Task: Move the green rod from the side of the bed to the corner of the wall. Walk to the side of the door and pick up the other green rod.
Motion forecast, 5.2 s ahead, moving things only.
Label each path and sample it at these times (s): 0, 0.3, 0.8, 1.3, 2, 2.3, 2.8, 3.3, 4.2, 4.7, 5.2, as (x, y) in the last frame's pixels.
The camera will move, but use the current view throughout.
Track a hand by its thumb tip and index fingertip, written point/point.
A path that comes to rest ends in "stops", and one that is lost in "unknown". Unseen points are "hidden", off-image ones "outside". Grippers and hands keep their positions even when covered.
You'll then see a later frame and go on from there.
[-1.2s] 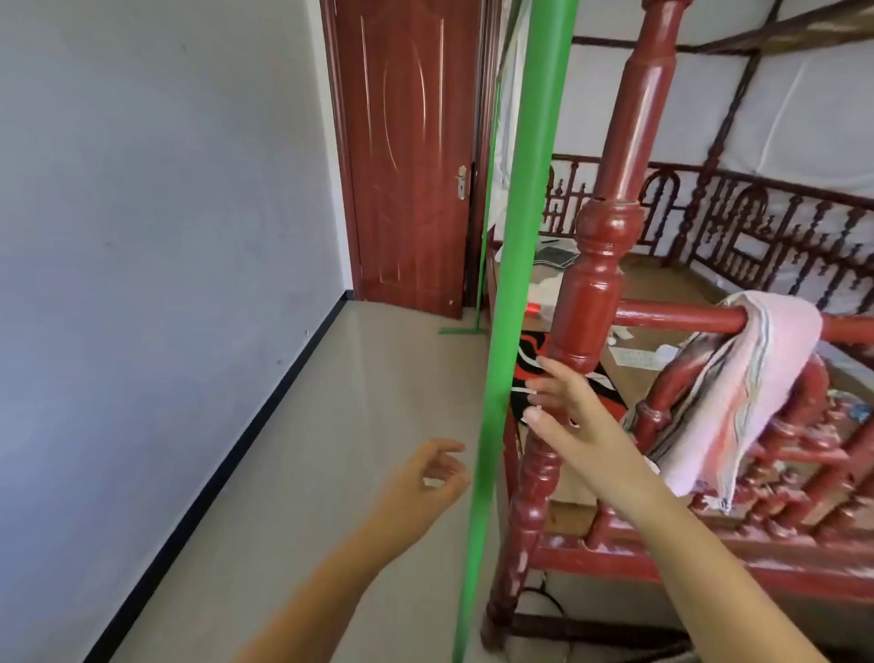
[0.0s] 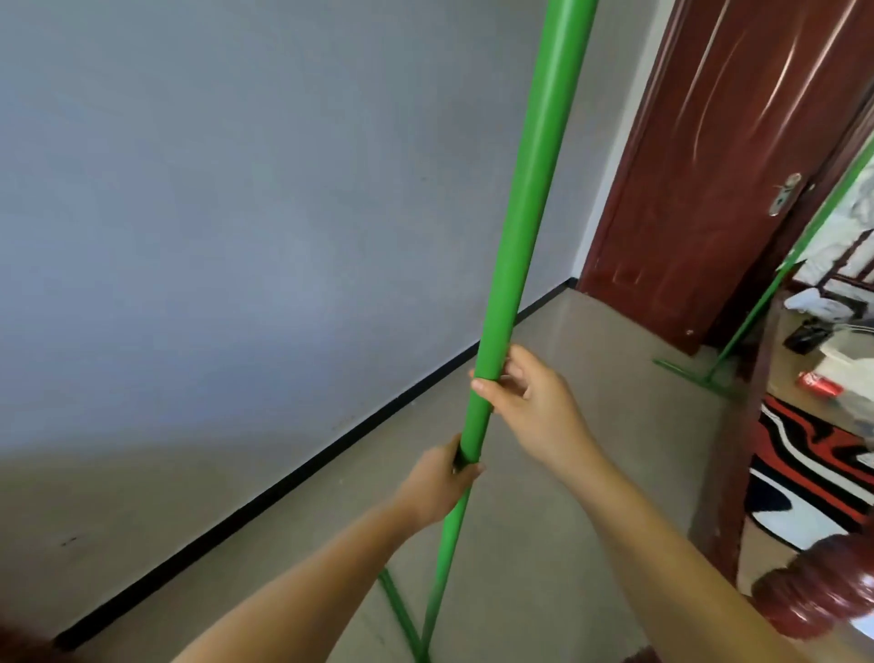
green rod with T-shaped foot: (497, 335) (340, 300) (60, 302) outside outside (628, 138) stops
left hand: (481, 462)/(475, 458) (355, 414)/(351, 414) (132, 399)/(131, 400) outside outside outside (189, 616)/(196, 552) (478, 450)/(482, 418) (605, 313)/(614, 297) (672, 291)/(681, 275) (696, 253)/(705, 240)
right hand: (472, 384)/(476, 369) (319, 334)/(326, 324) (44, 320)/(50, 304) outside outside (7, 393)/(26, 341) (417, 551)/(435, 503) (642, 541)/(665, 502) (713, 354)/(735, 352) unknown

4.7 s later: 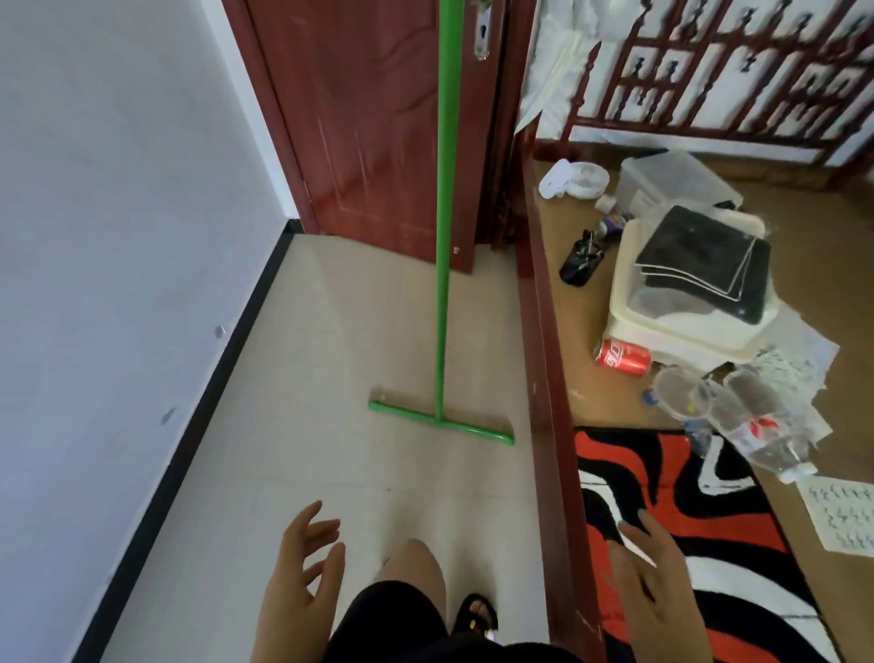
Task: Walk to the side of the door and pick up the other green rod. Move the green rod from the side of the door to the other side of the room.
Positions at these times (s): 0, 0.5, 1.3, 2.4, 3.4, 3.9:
green rod with T-shaped foot: (445, 191) (445, 191) (403, 100) (166, 100) (56, 88) (89, 72)
left hand: (340, 547)/(335, 510) (378, 299)/(377, 264) (423, 190)/(423, 181) (218, 143)/(223, 139) (119, 123)/(113, 129) (142, 106)/(129, 113)

